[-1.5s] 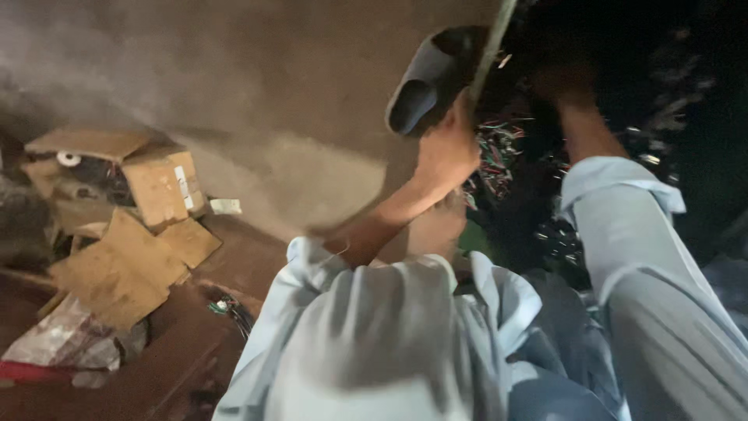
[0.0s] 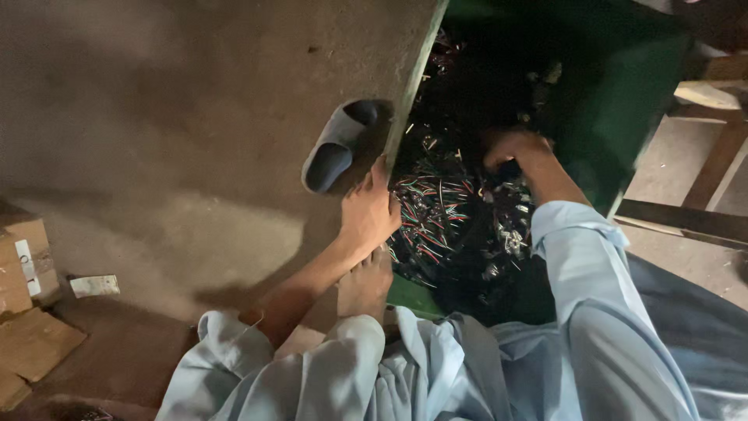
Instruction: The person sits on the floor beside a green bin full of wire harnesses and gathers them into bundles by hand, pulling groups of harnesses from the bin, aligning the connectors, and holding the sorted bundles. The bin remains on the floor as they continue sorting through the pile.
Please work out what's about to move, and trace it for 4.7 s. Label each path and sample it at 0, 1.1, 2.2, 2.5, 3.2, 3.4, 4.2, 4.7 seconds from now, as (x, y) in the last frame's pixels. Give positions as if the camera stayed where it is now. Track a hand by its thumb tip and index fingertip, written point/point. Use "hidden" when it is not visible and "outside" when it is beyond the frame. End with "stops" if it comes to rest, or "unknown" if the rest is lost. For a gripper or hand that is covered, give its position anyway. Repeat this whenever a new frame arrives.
large bundle of black wire harnesses: (462, 210) (462, 210) (484, 224) (488, 242) (486, 246) (479, 243) (476, 255) (481, 261)
left hand: (393, 192)/(382, 144) (394, 189)/(383, 138) (402, 181)/(376, 135) (454, 218)/(462, 177) (440, 211)/(445, 185) (435, 214)/(438, 191) (427, 265)/(428, 227) (432, 241)/(437, 212)
right hand: (481, 174)/(480, 144) (449, 180)/(459, 147) (455, 225)/(455, 178) (449, 241)/(449, 212) (454, 190)/(439, 155) (436, 188)/(444, 174) (443, 270)/(456, 220) (460, 263)/(462, 233)

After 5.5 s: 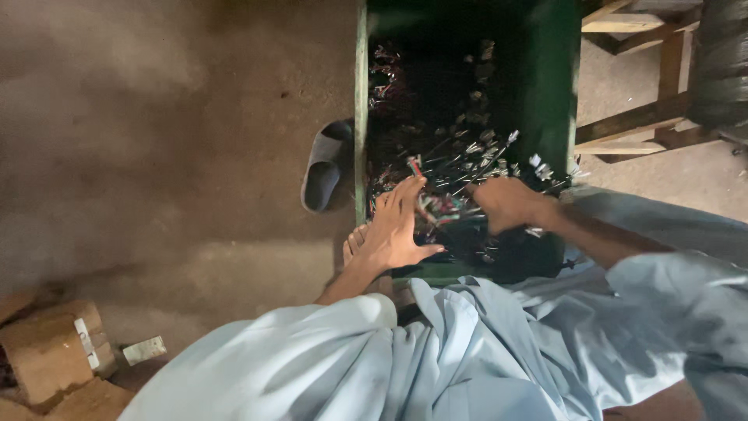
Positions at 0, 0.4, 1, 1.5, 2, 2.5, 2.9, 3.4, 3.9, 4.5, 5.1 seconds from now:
large bundle of black wire harnesses: (462, 208) (458, 213) (463, 207) (468, 174) (452, 166) (405, 167) (398, 194) (397, 200) (384, 196) (369, 200) (367, 204)
smaller aligned bundle of wire harnesses: hidden hidden hidden hidden hidden hidden hidden (450, 148) (465, 160) (613, 171) (513, 151)
left hand: (440, 250)/(420, 178) (429, 228)/(403, 172) (442, 242)/(432, 200) (460, 220)/(451, 211) (408, 186)/(439, 179) (428, 181)/(426, 166) (399, 191)/(412, 167) (403, 195)/(412, 193) (388, 205)/(394, 169) (366, 202)/(380, 170) (367, 208)/(378, 169)
right hand: (494, 227)/(475, 192) (498, 236)/(466, 207) (518, 240)/(489, 201) (480, 222)/(470, 167) (433, 204)/(440, 177) (406, 230)/(420, 172) (455, 169)/(456, 155) (443, 156)/(426, 169) (467, 166)/(450, 191) (634, 148)/(620, 150) (526, 144)/(492, 161)

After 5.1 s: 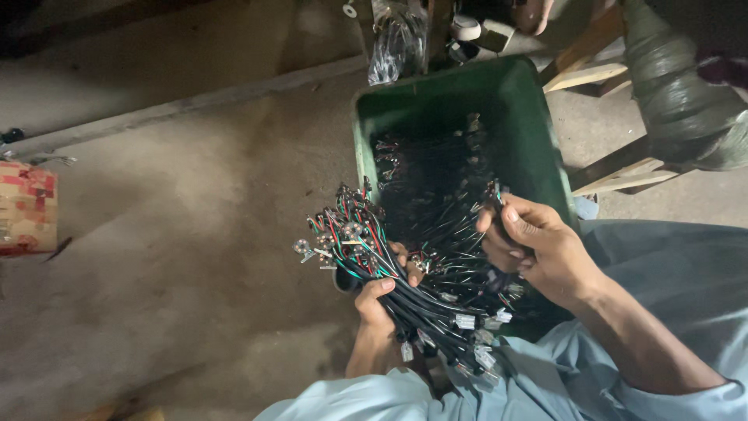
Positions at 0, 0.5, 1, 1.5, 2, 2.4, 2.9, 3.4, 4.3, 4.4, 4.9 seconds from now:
large bundle of black wire harnesses: (388, 281) (397, 279) (420, 272) (403, 274) (405, 273) (412, 272) (396, 279) (405, 275) stops
smaller aligned bundle of wire harnesses: (500, 216) (493, 216) (462, 234) (471, 219) (468, 224) (474, 230) (496, 210) (465, 227) (502, 203) (483, 208) (479, 213)
left hand: (387, 285)/(393, 246) (394, 276)/(408, 247) (422, 281)/(427, 257) (407, 267)/(402, 248) (416, 272)/(410, 251) (429, 276)/(425, 256) (403, 288)/(405, 264) (422, 292)/(423, 260) (419, 286)/(430, 253) (424, 289)/(432, 253) (422, 289)/(425, 255)
right hand: (509, 208)/(485, 227) (480, 217)/(482, 232) (435, 250)/(442, 253) (467, 219)/(465, 232) (454, 230)/(459, 242) (451, 241)/(455, 249) (504, 191)/(482, 217) (456, 230)/(463, 252) (493, 196)/(501, 217) (477, 213)/(480, 228) (451, 248)/(456, 242)

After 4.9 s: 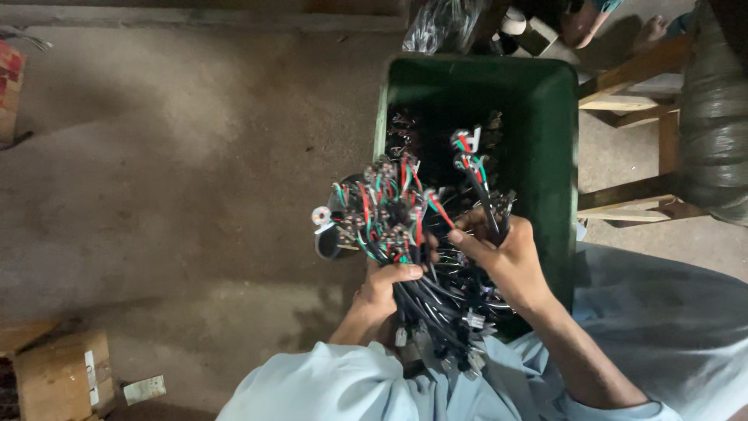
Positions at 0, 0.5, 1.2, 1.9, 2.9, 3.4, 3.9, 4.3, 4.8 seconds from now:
smaller aligned bundle of wire harnesses: (489, 210) (461, 223) (465, 235) (459, 231) (485, 219) (452, 237) (480, 223) (457, 228) (509, 219)
left hand: (411, 272)/(421, 239) (404, 268)/(411, 235) (415, 286)/(427, 248) (422, 278)/(422, 245) (438, 278)/(438, 250) (412, 267)/(419, 243) (406, 267)/(418, 242) (416, 265)/(416, 240) (433, 277)/(440, 246)
right hand: (452, 238)/(458, 233) (455, 233)/(451, 242) (435, 250)/(439, 247) (429, 256)/(432, 253) (437, 241)/(448, 247) (434, 255)/(422, 241) (450, 238)/(451, 243) (427, 245)/(430, 247) (467, 219)/(468, 222)

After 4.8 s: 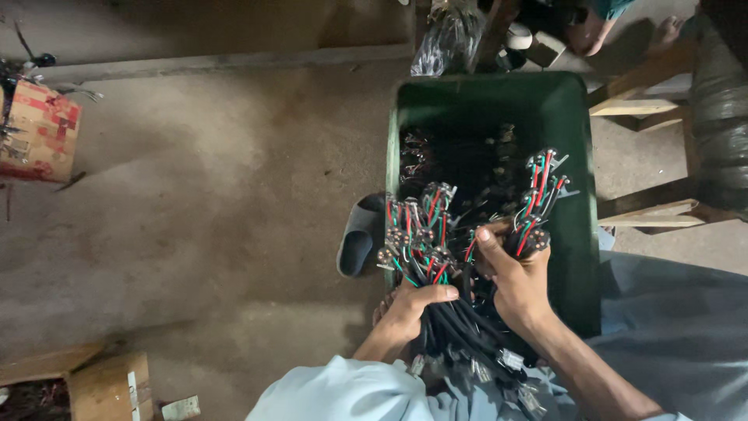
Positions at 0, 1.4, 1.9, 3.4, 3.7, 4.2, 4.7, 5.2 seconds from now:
large bundle of black wire harnesses: (427, 278) (430, 280) (428, 271) (404, 274) (409, 277) (401, 270) (409, 270) (413, 271)
smaller aligned bundle of wire harnesses: (524, 232) (503, 227) (577, 226) (550, 213) (503, 229) (514, 226) (513, 227) (508, 223)
left hand: (451, 292)/(457, 261) (450, 296)/(450, 272) (453, 278)/(444, 255) (430, 279)/(427, 266) (438, 286)/(433, 268) (432, 272)/(428, 259) (440, 279)/(435, 263) (441, 270)/(434, 257)
right hand: (481, 234)/(482, 237) (461, 241)/(463, 232) (521, 216)/(527, 214) (510, 240)/(520, 237) (467, 254)/(467, 249) (473, 249)/(473, 241) (464, 251)/(473, 241) (480, 232)/(480, 244)

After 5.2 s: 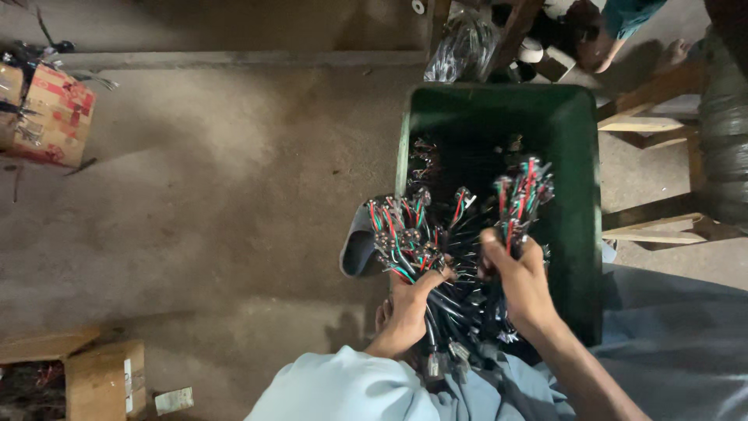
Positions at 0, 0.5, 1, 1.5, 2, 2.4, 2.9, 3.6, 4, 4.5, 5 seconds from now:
large bundle of black wire harnesses: (417, 271) (416, 271) (418, 271) (397, 265) (408, 265) (423, 278) (432, 282) (420, 274) (422, 275) (426, 276) (420, 270)
smaller aligned bundle of wire harnesses: (514, 228) (513, 230) (493, 239) (463, 254) (562, 222) (554, 218) (505, 225) (516, 231) (507, 236) (506, 237) (522, 234)
left hand: (445, 272)/(438, 258) (444, 270)/(433, 257) (456, 276)/(452, 257) (432, 262)/(413, 242) (430, 270)/(426, 255) (440, 283)/(440, 280) (453, 290)/(466, 271) (442, 276)/(440, 253) (443, 288)/(441, 266) (452, 279)/(448, 258) (442, 268)/(431, 247)
right hand: (486, 235)/(485, 247) (484, 240)/(484, 243) (460, 252)/(460, 265) (445, 276)/(447, 262) (535, 219)/(532, 221) (507, 231)/(521, 227) (465, 241)/(472, 241) (473, 244)/(481, 243) (477, 239)/(471, 239) (460, 245)/(465, 240) (492, 235)/(489, 243)

